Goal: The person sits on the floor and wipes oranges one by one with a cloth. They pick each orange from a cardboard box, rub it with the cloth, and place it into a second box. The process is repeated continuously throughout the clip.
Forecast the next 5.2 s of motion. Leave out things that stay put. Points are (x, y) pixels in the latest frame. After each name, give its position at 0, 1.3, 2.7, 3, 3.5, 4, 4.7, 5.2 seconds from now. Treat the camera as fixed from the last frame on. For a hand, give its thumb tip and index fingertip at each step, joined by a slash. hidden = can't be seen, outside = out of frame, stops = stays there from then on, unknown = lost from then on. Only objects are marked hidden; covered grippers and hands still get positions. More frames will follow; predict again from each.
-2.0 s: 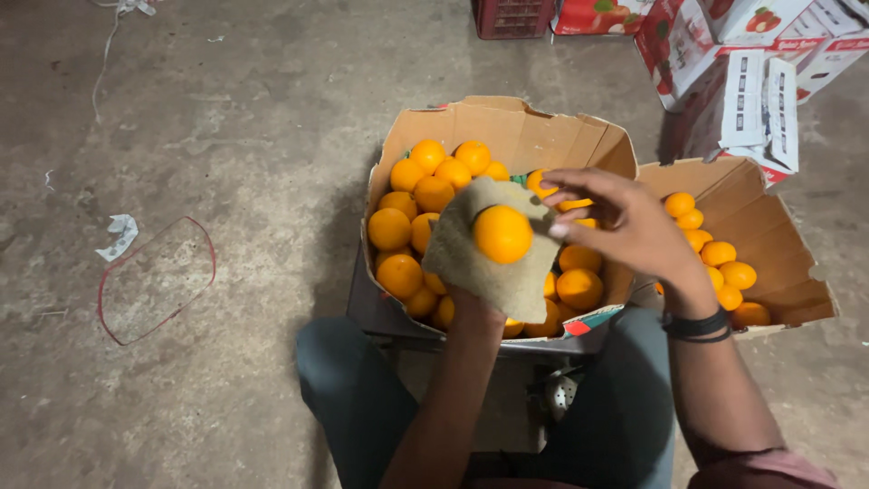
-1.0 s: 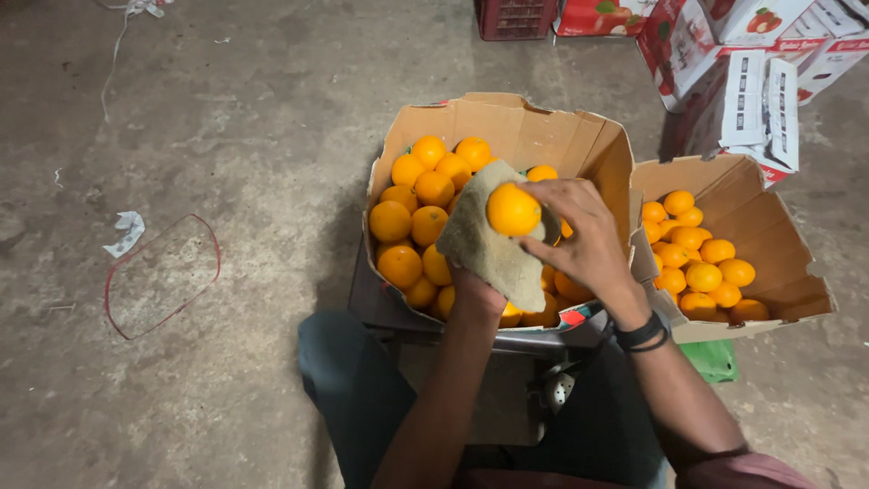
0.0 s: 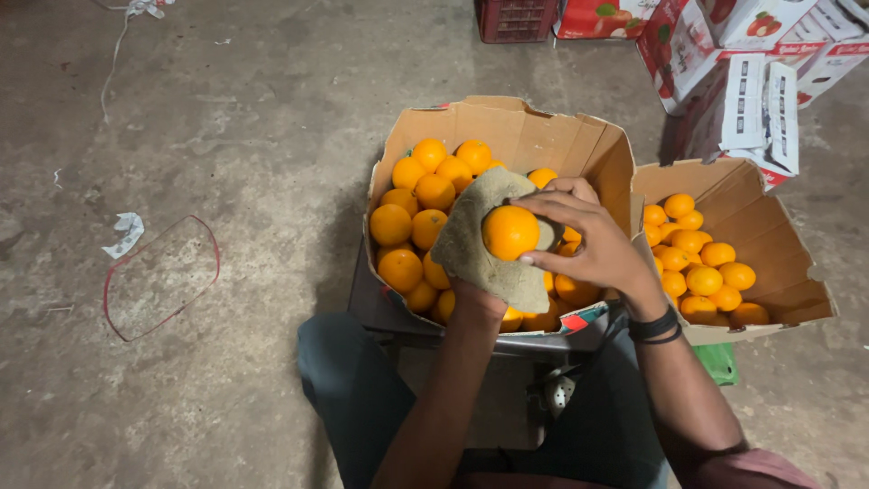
orange: (511, 232) (517, 217) (506, 210) (505, 226) (501, 239) stops
right hand: (525, 264)/(516, 203) (509, 251)/(514, 189) (505, 242)/(517, 191) (507, 256)/(505, 199) (515, 263)/(503, 212) (511, 267)/(503, 203) (510, 266)/(510, 210) (502, 267)/(503, 207)

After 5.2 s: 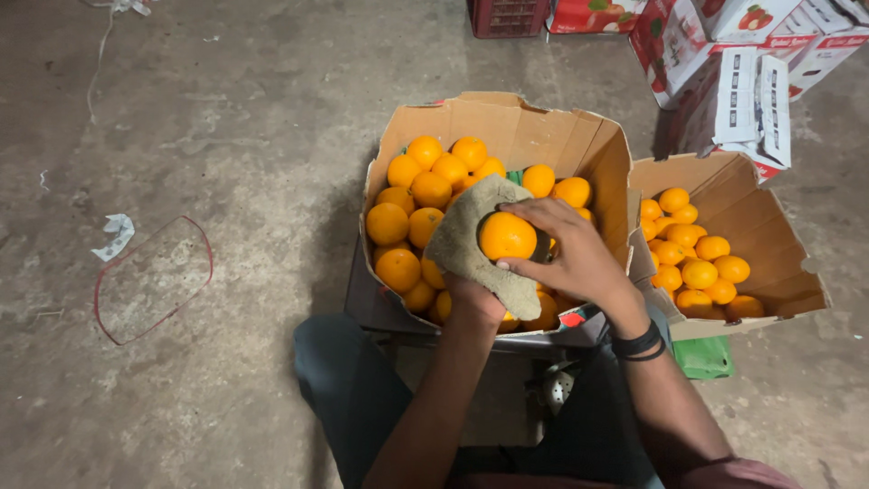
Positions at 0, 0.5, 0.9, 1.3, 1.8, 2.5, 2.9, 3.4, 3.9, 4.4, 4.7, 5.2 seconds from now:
orange: (506, 238) (507, 239) (502, 227) (508, 226) (509, 240) (511, 234) (510, 237) (506, 242) (496, 224) (518, 236) (508, 219) (498, 235)
left hand: (450, 222)/(489, 196) (447, 224)/(486, 197) (443, 225)/(483, 197) (453, 220)/(488, 191) (450, 220)/(491, 193) (450, 220)/(492, 192) (449, 218)/(492, 191) (450, 226)/(491, 199) (448, 227)/(480, 194) (474, 249)/(489, 195) (458, 234)/(488, 193) (442, 226)/(476, 194)
right hand: (504, 268)/(504, 208) (508, 269)/(499, 211) (506, 256)/(501, 200) (501, 255)/(507, 201) (516, 273)/(502, 207) (518, 269)/(521, 213) (527, 276)/(506, 228) (539, 271)/(509, 244) (510, 260)/(494, 223) (513, 267)/(513, 212) (488, 256)/(506, 196) (510, 258)/(488, 210)

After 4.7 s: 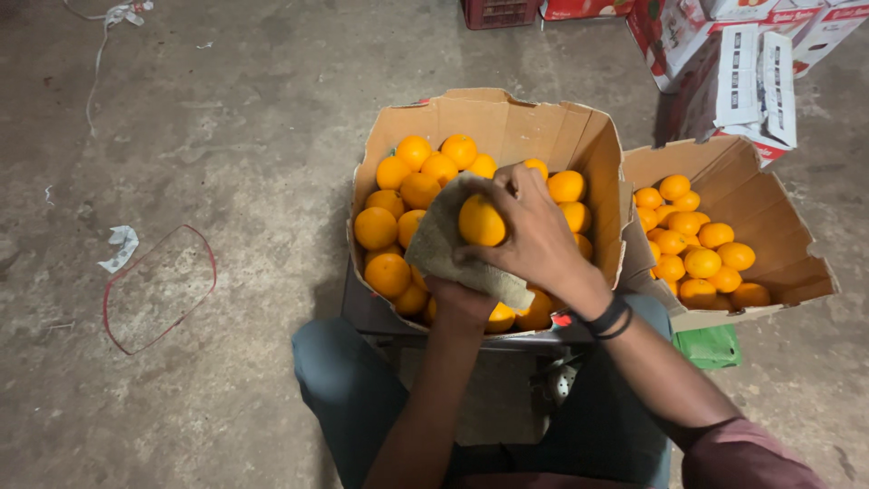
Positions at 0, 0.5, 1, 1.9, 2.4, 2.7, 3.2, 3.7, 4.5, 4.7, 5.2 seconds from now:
orange: (483, 220) (476, 236) (468, 242) (478, 197) (477, 198) (482, 226) (475, 212) (487, 239) (483, 238) (485, 238) (693, 181)
left hand: (434, 238)/(464, 194) (420, 229)/(453, 195) (422, 229)/(454, 194) (416, 229)/(453, 191) (419, 223)/(455, 189) (418, 226)/(456, 193) (427, 222)/(464, 191) (414, 232)/(452, 196) (434, 240)/(470, 197) (419, 228)/(472, 197) (416, 238)/(453, 207)
right hand: (464, 259)/(479, 197) (487, 259)/(463, 212) (484, 270)/(469, 212) (484, 234)/(476, 183) (473, 234)/(485, 175) (477, 239)/(480, 192) (467, 248)/(480, 200) (490, 273)/(496, 212) (499, 253)/(498, 205) (498, 267)/(493, 210) (680, 199)/(728, 171)

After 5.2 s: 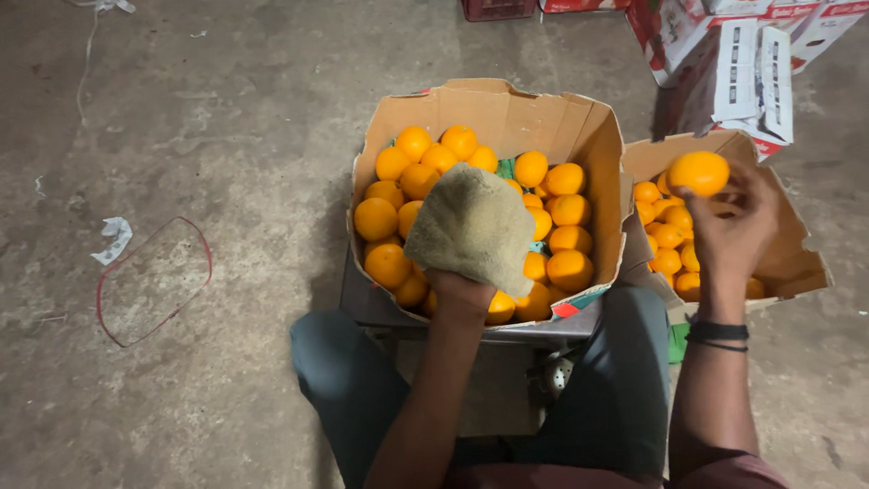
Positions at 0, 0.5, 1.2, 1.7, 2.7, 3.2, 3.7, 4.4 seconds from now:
orange: (536, 224) (536, 224) (529, 219) (512, 167) (485, 204) (480, 213) (483, 205) (477, 206)
left hand: (418, 230)/(456, 199) (415, 235)/(453, 203) (412, 229)/(446, 196) (421, 221)/(454, 189) (430, 202)/(463, 174) (426, 200)/(460, 178) (426, 203)/(460, 177) (430, 200)/(463, 172)
right hand: (685, 193)/(733, 165) (587, 150)/(600, 127) (535, 240)/(524, 213) (526, 197)/(523, 142) (487, 218)/(490, 178) (482, 228)/(484, 187) (489, 230)/(497, 188) (482, 240)/(489, 183)

